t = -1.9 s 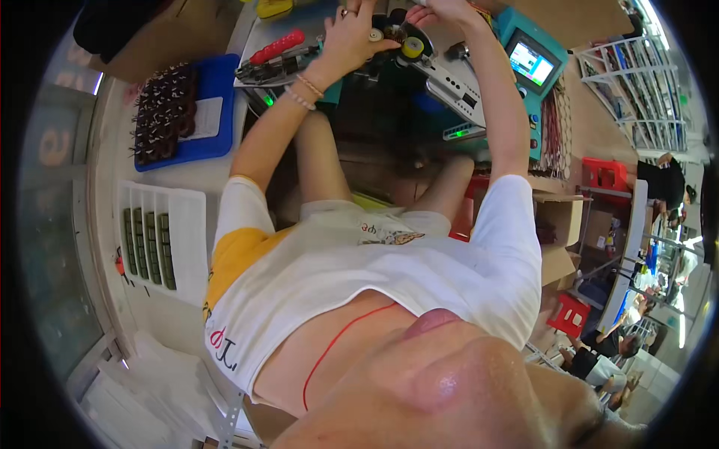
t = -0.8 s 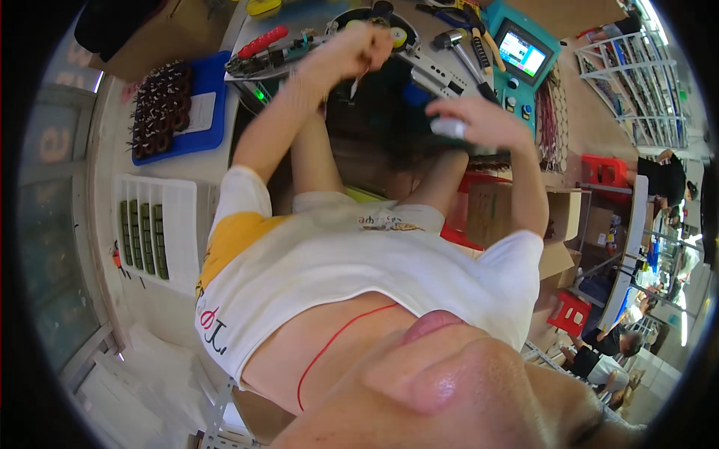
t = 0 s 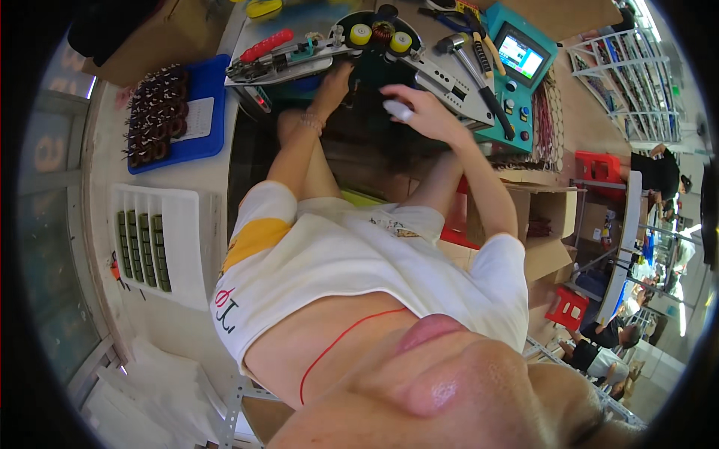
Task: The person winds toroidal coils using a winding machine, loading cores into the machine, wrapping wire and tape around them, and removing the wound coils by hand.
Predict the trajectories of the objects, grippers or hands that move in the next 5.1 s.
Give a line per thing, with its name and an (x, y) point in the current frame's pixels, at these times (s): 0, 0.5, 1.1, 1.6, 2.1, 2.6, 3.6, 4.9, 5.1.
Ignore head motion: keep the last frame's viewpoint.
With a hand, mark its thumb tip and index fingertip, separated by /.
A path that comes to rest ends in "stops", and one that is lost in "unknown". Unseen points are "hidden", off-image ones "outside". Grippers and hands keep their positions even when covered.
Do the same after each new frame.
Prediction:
toroidal coil with copper windings: (383, 31) (383, 31) (383, 31) (381, 24) (397, 17) (354, 102) (388, 153) (388, 20) (385, 25)
red-handled clamp lever: (266, 46) (266, 46) (266, 46) (266, 37) (210, 45) (256, 61) hidden (240, 33) (202, 43)
left hand: (350, 71)/(353, 63) (343, 75)/(346, 66) (397, 44)/(385, 68) (297, 16)/(277, 31) (231, 9)/(245, 25) (328, 59)/(378, 77) (380, 113)/(409, 122) (255, 18)/(248, 38) (186, 19)/(207, 46)
right hand: (389, 107)/(382, 94) (376, 54)/(369, 46) (393, 112)/(382, 109) (385, 48)/(372, 26) (391, 31)/(403, 7) (416, 122)/(400, 79) (391, 165)/(400, 143) (392, 31)/(382, 11) (394, 34)/(385, 17)

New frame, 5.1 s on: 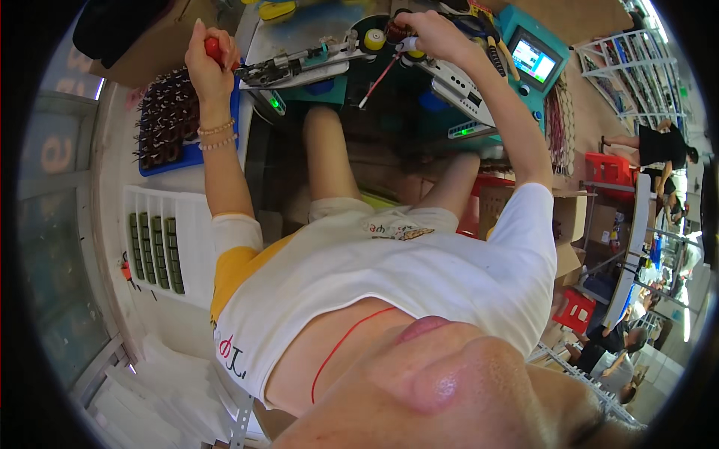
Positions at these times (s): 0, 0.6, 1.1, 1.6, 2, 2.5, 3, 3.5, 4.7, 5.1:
red-handled clamp lever: (213, 49) (295, 39) (279, 52) stops
left hand: (197, 25)/(220, 52) (309, 25)/(305, 31) (390, 54)/(374, 25) (395, 51)/(381, 32) (386, 71)/(384, 64) (400, 34)/(398, 51) (381, 47)/(365, 25) (398, 52)/(381, 34) (398, 43)/(398, 30) (389, 22)/(385, 16)
right hand: (407, 39)/(397, 22) (421, 42)/(403, 24) (400, 40)/(394, 27) (399, 11)/(386, 1) (474, 126)/(460, 109) (485, 157)/(476, 140) (393, 40)/(390, 26) (388, 9)/(382, 1) (364, 78)/(369, 68) (396, 80)/(392, 70)

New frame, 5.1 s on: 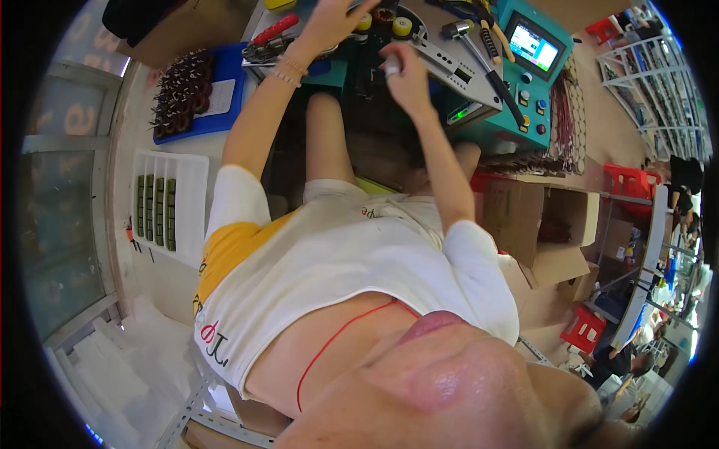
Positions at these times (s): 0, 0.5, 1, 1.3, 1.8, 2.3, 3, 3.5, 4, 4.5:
red-handled clamp lever: (275, 29) (279, 24) (285, 25) (273, 28) (220, 34) (270, 29) (263, 34) (236, 28) (278, 22) (281, 27)
left hand: (376, 1)/outside (322, 8)/(307, 18) (329, 6)/(315, 16) (308, 2)/(296, 13) (204, 4)/(223, 19) (349, 16)/(365, 16) outside outside/(240, 20) (304, 8)/(302, 9) (444, 143)/(454, 130)
right hand: (391, 60)/(387, 49) (379, 44)/(383, 36) (387, 51)/(389, 45) (386, 47)/(382, 34) (398, 30)/(382, 8) (367, 40)/(351, 6) (405, 20)/(401, 7) (403, 24)/(394, 13) (416, 15)/(410, 0) (441, 157)/(428, 124)

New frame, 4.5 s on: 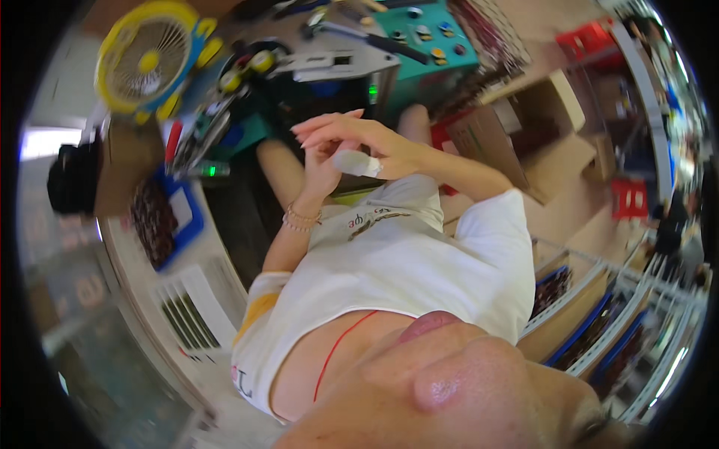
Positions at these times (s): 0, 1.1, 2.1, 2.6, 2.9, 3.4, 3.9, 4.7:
length of red copper wire: hidden hidden hidden hidden (235, 37) (273, 79) (279, 82) (279, 79)
left hand: (356, 138)/(358, 119) (349, 149)/(364, 144) (353, 75)/(340, 43) (220, 18)/(230, 16) (252, 59)/(240, 50) (282, 82)/(285, 78) (286, 85)/(291, 78) (290, 83)/(294, 81)
right hand: (342, 165)/(312, 145) (546, 119)/(548, 121) outside unknown

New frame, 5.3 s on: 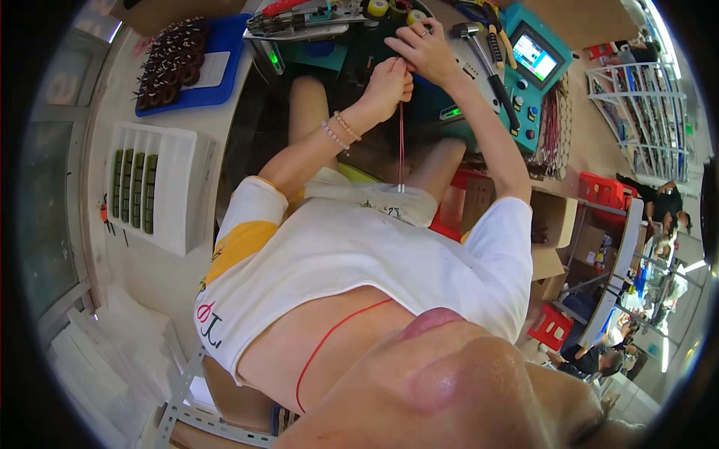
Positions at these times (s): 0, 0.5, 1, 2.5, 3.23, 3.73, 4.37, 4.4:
length of red copper wire: (402, 118) (430, 52) outside (389, 70) (403, 48) (403, 56) (393, 39) (394, 43)
left hand: (402, 58)/(410, 70) (390, 24)/outside (402, 26)/(390, 4) (409, 22)/outside (401, 21)/(386, 5) (390, 68)/(387, 57) (380, 67)/(380, 51) (383, 66)/(383, 47)
right hand: (406, 50)/(388, 37) (416, 41)/(403, 36) (409, 1)/outside (389, 51)/(386, 52) (409, 7)/outside (417, 20)/(404, 7) outside (423, 1)/outside

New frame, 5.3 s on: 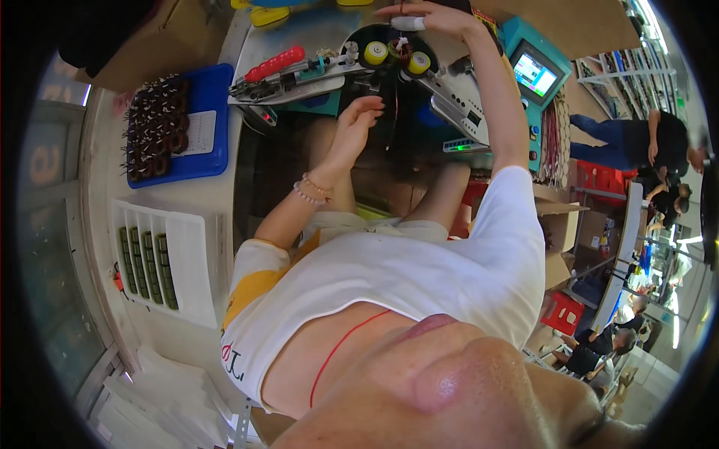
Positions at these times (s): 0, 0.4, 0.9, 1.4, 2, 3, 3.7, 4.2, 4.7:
toroidal coil with copper windings: (400, 49) (400, 49) (400, 49) (398, 49) (368, 127) (407, 152) (355, 93) (356, 94) (392, 119)
red-handled clamp lever: (274, 64) (274, 64) (274, 64) (213, 59) (266, 70) stops
black-handled mallet: (472, 73) (472, 73) (472, 73) (472, 73) (472, 73) (472, 73) (484, 107) (468, 111) (499, 121)
length of red copper wire: (397, 88) (385, 98) (377, 116) (370, 106) (352, 205) (357, 215) (351, 137) (356, 162) (395, 189)
left hand: (374, 108)/(381, 98) (376, 90)/(374, 91) (347, 54)/(339, 46) (201, 24)/(220, 51) (347, 66)/(384, 70) (401, 104)/(415, 118) (336, 59)/(355, 75) (339, 56)/(362, 76) (379, 71)/(397, 104)
right hand: (404, 29)/(382, 9) (450, 96)/(435, 73) (434, 62)/(415, 45) (404, 59)/(392, 38) (381, 122)/(362, 96) (401, 161)/(414, 129) (486, 136)/(490, 128) (471, 144)/(475, 137) (465, 120)/(466, 99)

